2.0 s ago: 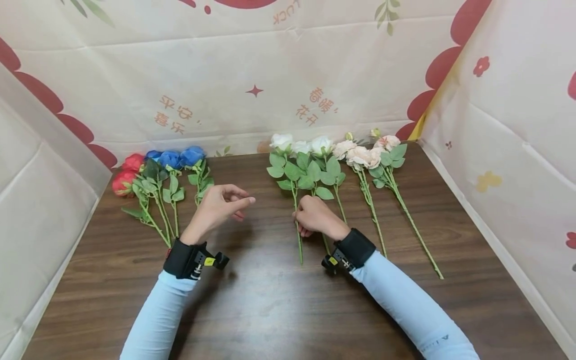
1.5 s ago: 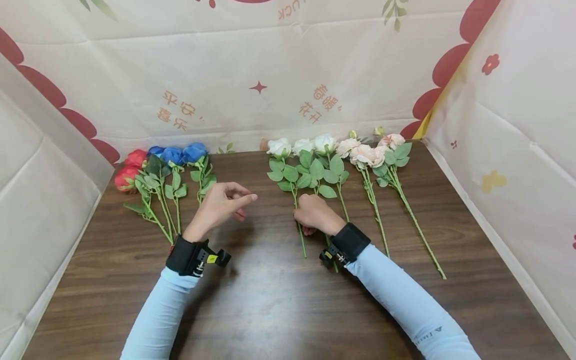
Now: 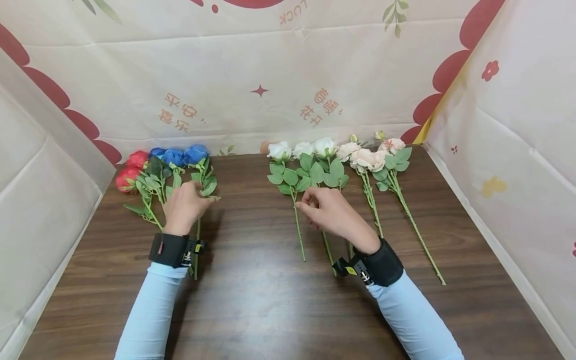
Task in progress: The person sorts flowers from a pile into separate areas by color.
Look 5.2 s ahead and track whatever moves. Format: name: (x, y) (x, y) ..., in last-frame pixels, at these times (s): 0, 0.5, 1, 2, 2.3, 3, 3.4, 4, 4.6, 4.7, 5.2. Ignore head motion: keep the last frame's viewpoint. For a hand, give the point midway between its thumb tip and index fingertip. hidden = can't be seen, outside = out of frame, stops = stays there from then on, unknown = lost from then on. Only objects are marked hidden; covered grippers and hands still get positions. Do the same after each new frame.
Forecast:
leafy blue rose: (201, 199) (200, 202) (199, 202) (208, 186) (224, 190) (269, 190) (272, 189) (271, 189) (266, 196) stops
left hand: (221, 197) (209, 210) (205, 210) (219, 194) (236, 197) (280, 204) (284, 204) (272, 197) (243, 187) stops
right hand: (308, 208) (305, 211) (304, 213) (305, 212) (305, 214) (284, 234) (281, 242) (281, 235) (278, 220) (279, 220) (284, 220)

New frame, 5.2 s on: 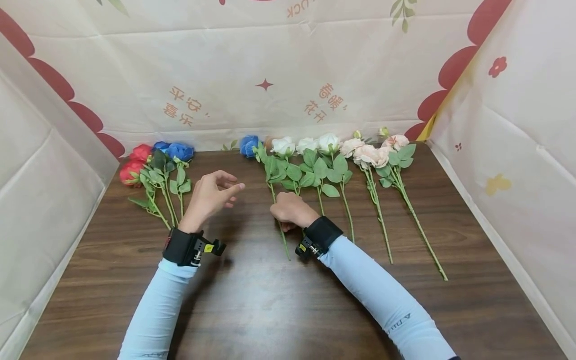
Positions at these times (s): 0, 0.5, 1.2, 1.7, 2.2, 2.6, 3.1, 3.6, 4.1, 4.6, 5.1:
blue rose with curved stem: (182, 198) (182, 198) (182, 198) (182, 198) (182, 199) (185, 199) (186, 197) (194, 181) (232, 186) (264, 189) (270, 187)
left hand: (250, 184) (252, 186) (252, 187) (234, 182) (196, 200) (189, 202) (193, 200) (205, 187) (241, 192) (274, 198) (279, 195)
right hand: (288, 216) (286, 214) (291, 205) (297, 200) (298, 205) (298, 207) (297, 208) (300, 206) (296, 208) (277, 219) (277, 229)

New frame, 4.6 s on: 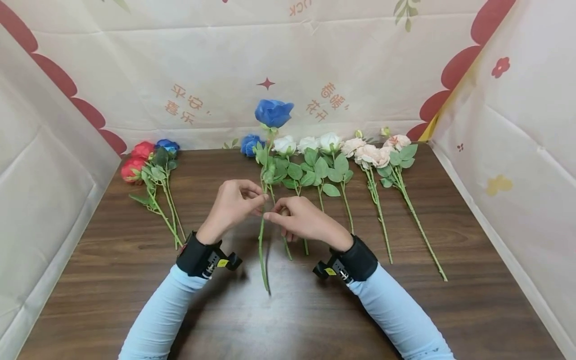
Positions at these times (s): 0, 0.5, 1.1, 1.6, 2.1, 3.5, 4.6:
blue rose with curved stem: (265, 188) (270, 186) (269, 185) (244, 189) (242, 192) (247, 193) (247, 193)
left hand: (274, 197) (279, 194) (261, 182) (215, 168) (215, 170) (224, 174) (185, 192)
right hand: (277, 218) (277, 228) (277, 222) (255, 216) (254, 213) (263, 200) (302, 189)

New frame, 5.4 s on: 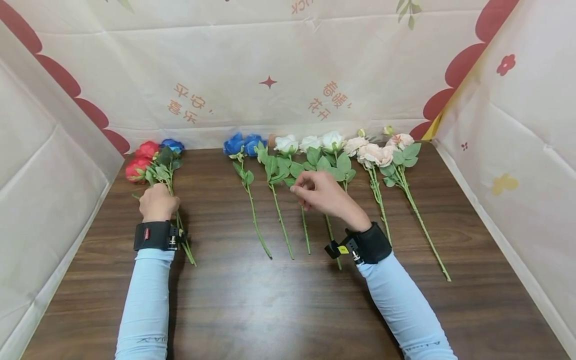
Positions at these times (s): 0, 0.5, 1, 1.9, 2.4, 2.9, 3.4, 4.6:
dark blue rose with thin stem: (171, 189) (172, 189) (172, 189) (174, 184) (180, 164) (233, 179) (288, 190) (250, 193)
left hand: (180, 201) (176, 198) (179, 199) (180, 191) (190, 176) (243, 186) (291, 206) (215, 165)
right hand: (302, 192) (298, 194) (298, 196) (299, 196) (300, 195) (295, 198) (290, 195) (258, 197)

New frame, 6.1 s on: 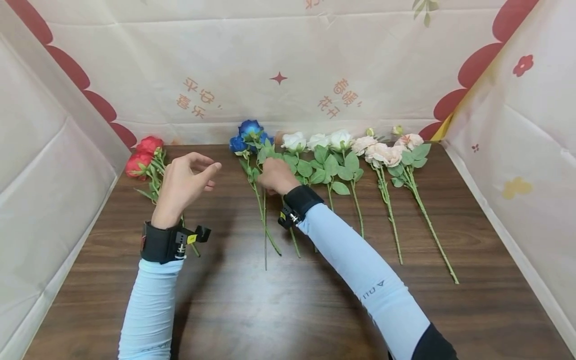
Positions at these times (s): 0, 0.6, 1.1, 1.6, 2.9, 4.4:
red rose: (167, 180) (167, 180) (167, 180) (172, 181) (181, 151) (294, 179)
left hand: (226, 164) (237, 170) (216, 175) (185, 198) (197, 175) unknown
right hand: (275, 180) (297, 187) (313, 188) (313, 189) (314, 190) (298, 196)

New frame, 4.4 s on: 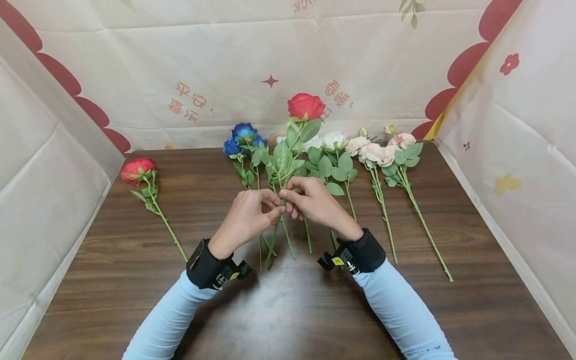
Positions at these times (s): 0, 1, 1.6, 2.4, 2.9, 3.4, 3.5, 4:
red rose: (285, 180) (213, 192) (219, 192) stops
right hand: (291, 197) (225, 198) (231, 197) (252, 198) (306, 195) stops

